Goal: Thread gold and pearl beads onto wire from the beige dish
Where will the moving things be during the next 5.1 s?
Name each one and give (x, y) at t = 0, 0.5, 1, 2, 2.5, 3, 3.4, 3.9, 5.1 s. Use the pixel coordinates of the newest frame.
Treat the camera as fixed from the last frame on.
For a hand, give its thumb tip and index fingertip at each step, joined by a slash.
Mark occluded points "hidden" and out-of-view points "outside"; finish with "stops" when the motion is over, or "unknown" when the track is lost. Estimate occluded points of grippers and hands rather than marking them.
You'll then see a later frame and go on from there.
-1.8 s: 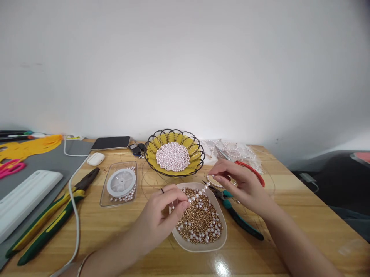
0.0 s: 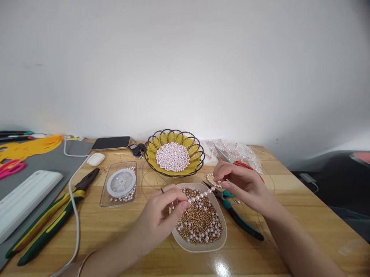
right hand: (220, 181)/(217, 185) (220, 183)/(218, 186) (220, 188)/(219, 188) (219, 189)/(216, 188) (222, 189)/(216, 186) (219, 189)/(214, 186) (220, 191)/(215, 188) (216, 187)/(215, 188) (219, 182)/(218, 186)

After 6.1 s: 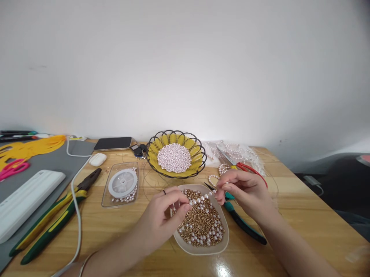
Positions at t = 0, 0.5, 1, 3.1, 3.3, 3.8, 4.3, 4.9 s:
wire strand of pearl and gold beads: (202, 199) (196, 213) (183, 221) (185, 207) (183, 212) (182, 215) (182, 215) (182, 221)
pearl bead: (227, 183) (227, 186) (208, 205) hidden hidden hidden hidden hidden
left hand: (188, 205)/(188, 215) (187, 201)/(190, 210) (199, 224)/(198, 230) (188, 200)/(185, 206) (188, 202)/(185, 207) (189, 205)/(186, 212) (189, 207)/(187, 212) (190, 207)/(185, 218)
right hand: (222, 184)/(220, 188) (222, 188)/(221, 191) (205, 209)/(201, 211) (219, 212)/(224, 235) (205, 190)/(211, 198) (210, 194)/(210, 200) (213, 195)/(209, 201) (201, 199)/(203, 201)

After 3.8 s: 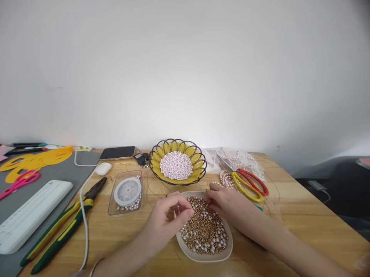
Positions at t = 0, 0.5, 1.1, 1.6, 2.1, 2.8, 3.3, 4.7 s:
wire strand of pearl and gold beads: (186, 221) (186, 221) (186, 227) (188, 229) (186, 228) (184, 227) (186, 225) (185, 220)
pearl bead: hidden hidden hidden (205, 202) (202, 206) (202, 210) (201, 213) (195, 213)
left hand: (192, 211)/(190, 217) (192, 212)/(190, 218) (193, 213)/(189, 224) (193, 218)/(186, 229) (191, 223)/(183, 234) (190, 222)/(183, 233) (195, 218)/(190, 233) (195, 216)/(192, 224)
right hand: (213, 201)/(213, 207) (216, 202)/(212, 208) (204, 205)/(206, 207) (203, 205)/(203, 202) (201, 207)/(200, 204) (201, 213)/(199, 209) (200, 217)/(198, 212) (199, 220)/(201, 224)

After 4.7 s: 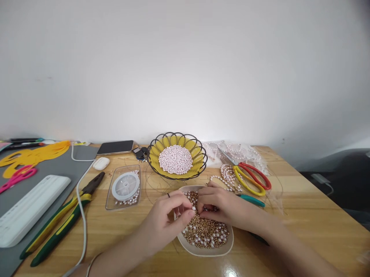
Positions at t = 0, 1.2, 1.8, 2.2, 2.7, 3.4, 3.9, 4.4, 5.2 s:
wire strand of pearl and gold beads: (183, 215) (180, 219) (179, 219) (178, 222) (178, 225) (177, 224) (178, 220) (187, 227) (184, 218)
pearl bead: (194, 209) (194, 213) (194, 213) (195, 219) (195, 223) (194, 222) (195, 212) hidden hidden
left hand: (193, 211)/(190, 220) (193, 217)/(189, 225) (192, 216)/(185, 228) (192, 221)/(183, 234) (189, 226)/(182, 236) (190, 222)/(182, 234) (192, 215)/(187, 229) (195, 214)/(195, 224) (193, 212)/(193, 219)
right hand: (198, 214)/(200, 218) (202, 189)/(204, 198) (202, 193)/(203, 201) (208, 206)/(206, 208) (207, 210)/(206, 213) (205, 213)/(205, 213) (205, 208)/(204, 204) (203, 211)/(207, 213) (198, 202)/(202, 209)

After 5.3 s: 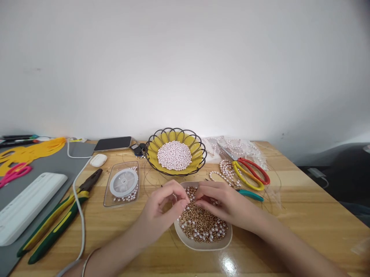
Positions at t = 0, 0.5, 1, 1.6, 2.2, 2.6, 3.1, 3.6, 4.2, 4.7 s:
left hand: (187, 201)/(188, 207) (185, 201)/(185, 208) (186, 201)/(186, 209) (189, 205)/(188, 215) (191, 210)/(184, 222) stops
right hand: (195, 202)/(198, 208) (201, 209)/(204, 217) (202, 209)/(203, 216) (201, 194)/(205, 198) (201, 193)/(204, 200) (201, 197)/(204, 203) (202, 198)/(204, 203) (201, 198)/(204, 203) (200, 200)/(200, 201) (200, 200)/(201, 201)

